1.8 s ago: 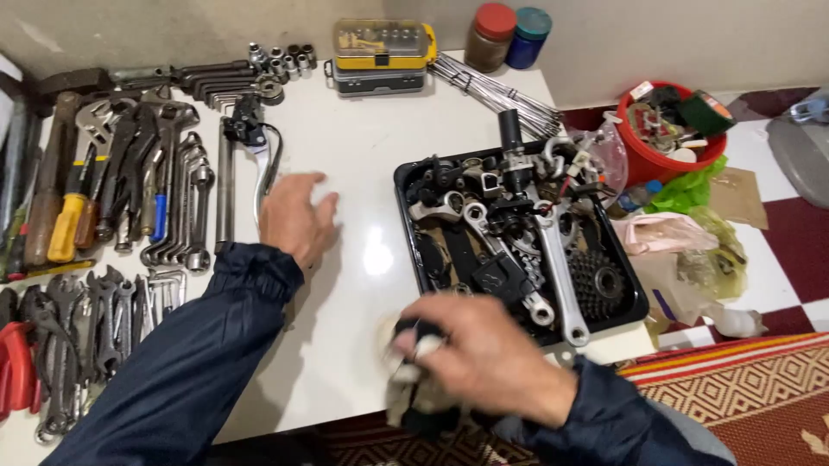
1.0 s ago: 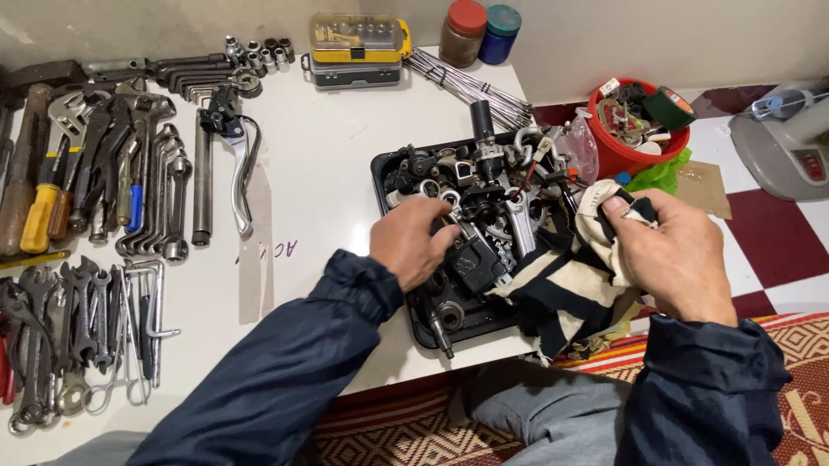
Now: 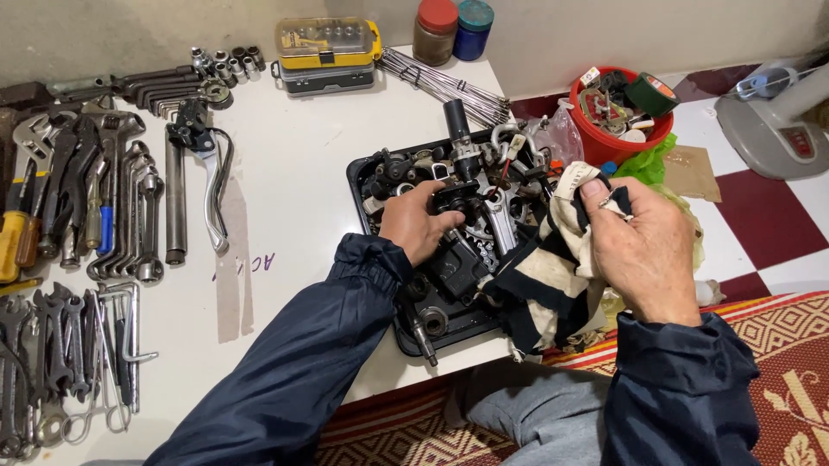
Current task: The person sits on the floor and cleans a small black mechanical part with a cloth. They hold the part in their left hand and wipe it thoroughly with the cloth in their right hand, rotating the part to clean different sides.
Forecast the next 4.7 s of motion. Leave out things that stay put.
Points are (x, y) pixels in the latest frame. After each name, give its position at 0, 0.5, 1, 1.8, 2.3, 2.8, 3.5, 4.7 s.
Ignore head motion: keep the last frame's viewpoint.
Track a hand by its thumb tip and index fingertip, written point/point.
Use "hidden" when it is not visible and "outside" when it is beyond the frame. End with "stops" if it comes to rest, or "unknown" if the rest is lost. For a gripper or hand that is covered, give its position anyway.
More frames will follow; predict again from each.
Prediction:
black and cream striped cloth: (554, 265) (536, 247) (401, 271) (331, 311) (309, 293) (336, 260) (344, 272) (345, 272)
small black brake caliper: (455, 199) (404, 209) (322, 236) (277, 228) (287, 227) (316, 242) (315, 244) (319, 248)
left hand: (463, 216)/(444, 185) (408, 210)/(412, 209) (266, 251)/(303, 248) (204, 239)/(249, 260) (223, 244)/(262, 261) (274, 264)/(314, 263) (261, 269)/(286, 252) (280, 270)/(291, 249)
right hand: (592, 187)/(591, 207) (590, 160)/(569, 185) (461, 191)/(429, 194) (344, 316)/(343, 305) (324, 234)/(300, 244) (330, 270)/(343, 231) (343, 236)/(335, 218) (347, 256)/(331, 237)

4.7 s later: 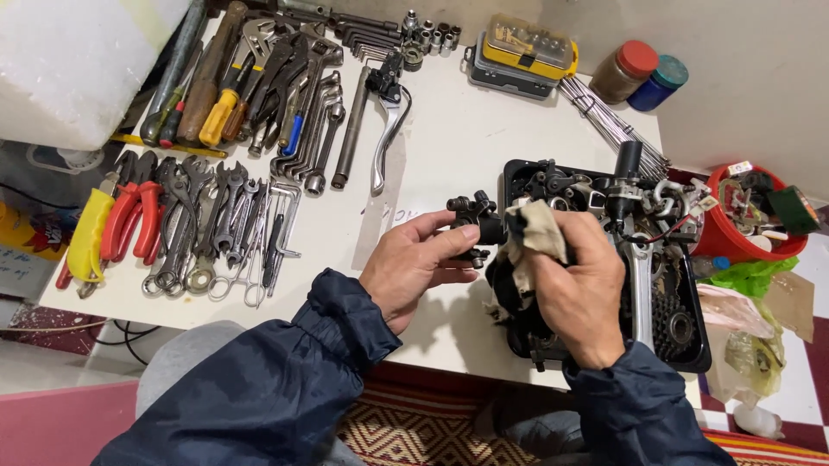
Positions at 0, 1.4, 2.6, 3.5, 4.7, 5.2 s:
black and cream striped cloth: (526, 256) (525, 265) (535, 277) (549, 261) (512, 285) (536, 309)
small black brake caliper: (475, 225) (485, 235) (477, 231) (483, 242) (472, 251) (486, 261)
left hand: (476, 231)/(465, 217) (482, 259)/(474, 213) (481, 258)/(468, 204) (482, 265)/(483, 209) (475, 274)/(473, 228) (487, 289)/(490, 241)
right hand: (532, 243)/(530, 221) (526, 250)/(520, 232) (554, 247)/(546, 233) (560, 246)/(546, 214) (512, 299)/(501, 278) (533, 271)/(531, 246)

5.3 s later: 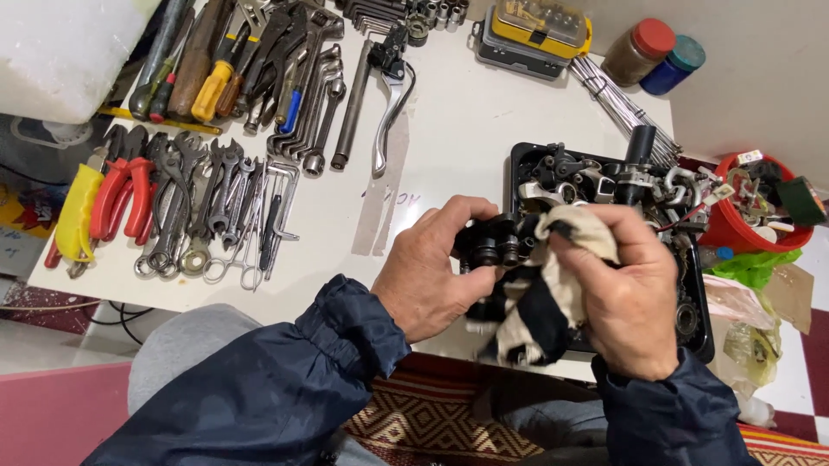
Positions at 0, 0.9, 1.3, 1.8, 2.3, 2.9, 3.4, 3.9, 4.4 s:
black and cream striped cloth: (547, 285) (531, 280) (523, 284) (524, 279) (547, 260) (472, 306) (473, 287) (539, 238) (505, 260)
small black brake caliper: (492, 242) (487, 247) (483, 251) (487, 254) (481, 234) (471, 220) (468, 217) (463, 209) (470, 222)
left hand: (497, 269)/(496, 222) (492, 273)/(498, 228) (487, 277)/(495, 226) (494, 280)/(502, 226) (499, 260)/(477, 222) (480, 216)/(471, 194) (454, 201)/(456, 190) (446, 192)/(452, 188) (464, 203)/(474, 196)
right hand: (556, 241)/(568, 218) (543, 250)/(535, 231) (520, 253)/(520, 239) (525, 248)/(525, 231) (574, 227)/(584, 202) (475, 278)/(474, 254) (468, 288)/(450, 285) (551, 226)/(573, 191) (498, 247)/(500, 214)

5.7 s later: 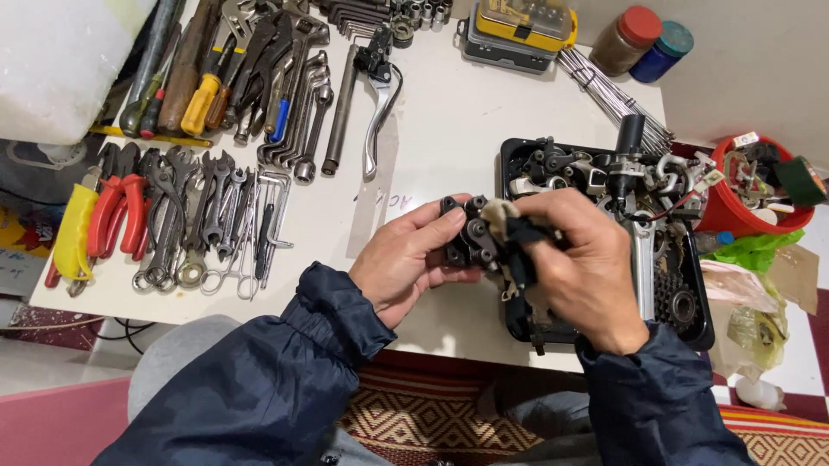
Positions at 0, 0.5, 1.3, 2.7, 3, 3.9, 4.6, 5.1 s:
black and cream striped cloth: (521, 252) (521, 256) (512, 276) (494, 271) (479, 293) (489, 291) (486, 294) (478, 299)
small black brake caliper: (470, 232) (474, 235) (470, 228) (466, 218) stops
left hand: (459, 216)/(476, 201) (464, 217)/(484, 203) (456, 212)/(473, 196) (448, 198)/(478, 223) (445, 196)/(470, 216) (450, 201)/(470, 212) (451, 203)/(470, 215) (448, 200)/(465, 203)
right hand: (500, 225)/(499, 211) (508, 219)/(508, 209) (510, 242)/(502, 230) (507, 235)/(509, 217) (484, 250)/(491, 239) (497, 242)/(496, 219) (492, 242)/(494, 220) (486, 247)/(490, 235)

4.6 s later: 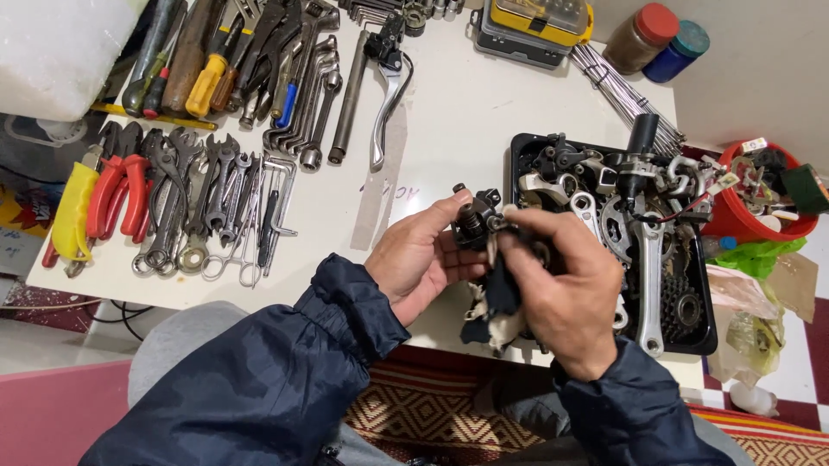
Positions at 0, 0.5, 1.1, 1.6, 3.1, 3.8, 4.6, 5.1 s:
black and cream striped cloth: (497, 290) (489, 295) (488, 294) (486, 294) (518, 274) (502, 283) (494, 292) (497, 288)
small black brake caliper: (475, 217) (474, 214) (476, 212) (479, 216) (481, 224) (482, 224) (486, 231) (476, 226)
left hand: (465, 196)/(483, 209) (462, 193)/(478, 197) (462, 194)/(478, 198) (470, 191)/(481, 209) (472, 199)/(488, 223) (470, 195)/(486, 226) (476, 207)/(491, 227) (462, 200)/(481, 222)
right hand: (506, 238)/(509, 215) (500, 242)/(505, 230) (501, 239)/(506, 225) (501, 244)/(507, 235) (526, 217)/(531, 208) (516, 229)/(516, 214) stops

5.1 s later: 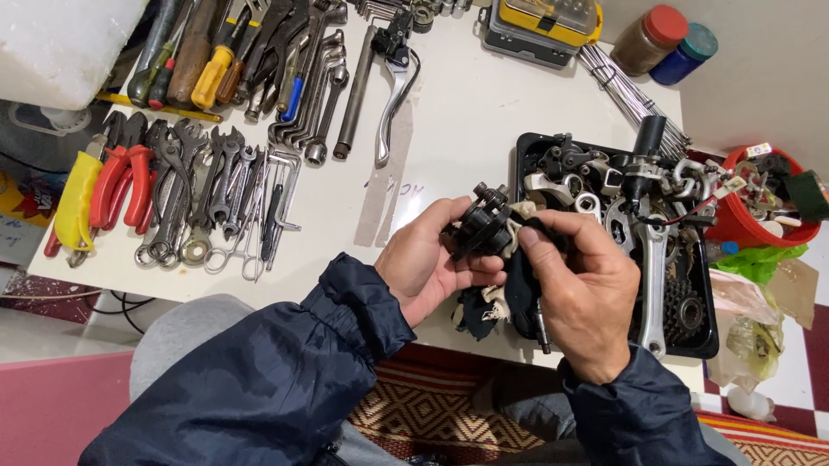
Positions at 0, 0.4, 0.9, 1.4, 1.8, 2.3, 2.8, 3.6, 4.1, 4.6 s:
black and cream striped cloth: (503, 287) (480, 291) (474, 285) (475, 287) (506, 274) (505, 276) (497, 273) (469, 287) (498, 263) (482, 264)
small black brake caliper: (482, 224) (480, 218) (479, 219) (477, 224) (492, 234) (498, 235) (473, 217) (459, 191) (471, 207) (459, 199)
left hand: (469, 198)/(487, 220) (477, 192)/(489, 218) (475, 196)/(491, 225) (475, 199)/(463, 231) (492, 214)/(484, 238) (497, 218)/(489, 236) (461, 187)/(466, 223) (450, 176)/(453, 216) (461, 185)/(465, 220) (454, 175)/(461, 206)
right hand: (523, 229)/(528, 215) (500, 251)/(499, 237) (493, 258)/(506, 227) (509, 256)/(507, 236) (527, 232)/(541, 209) (533, 228)/(549, 204) (540, 219)/(540, 199) (508, 256)/(496, 257) (551, 210)/(515, 201) (523, 236)/(517, 230)

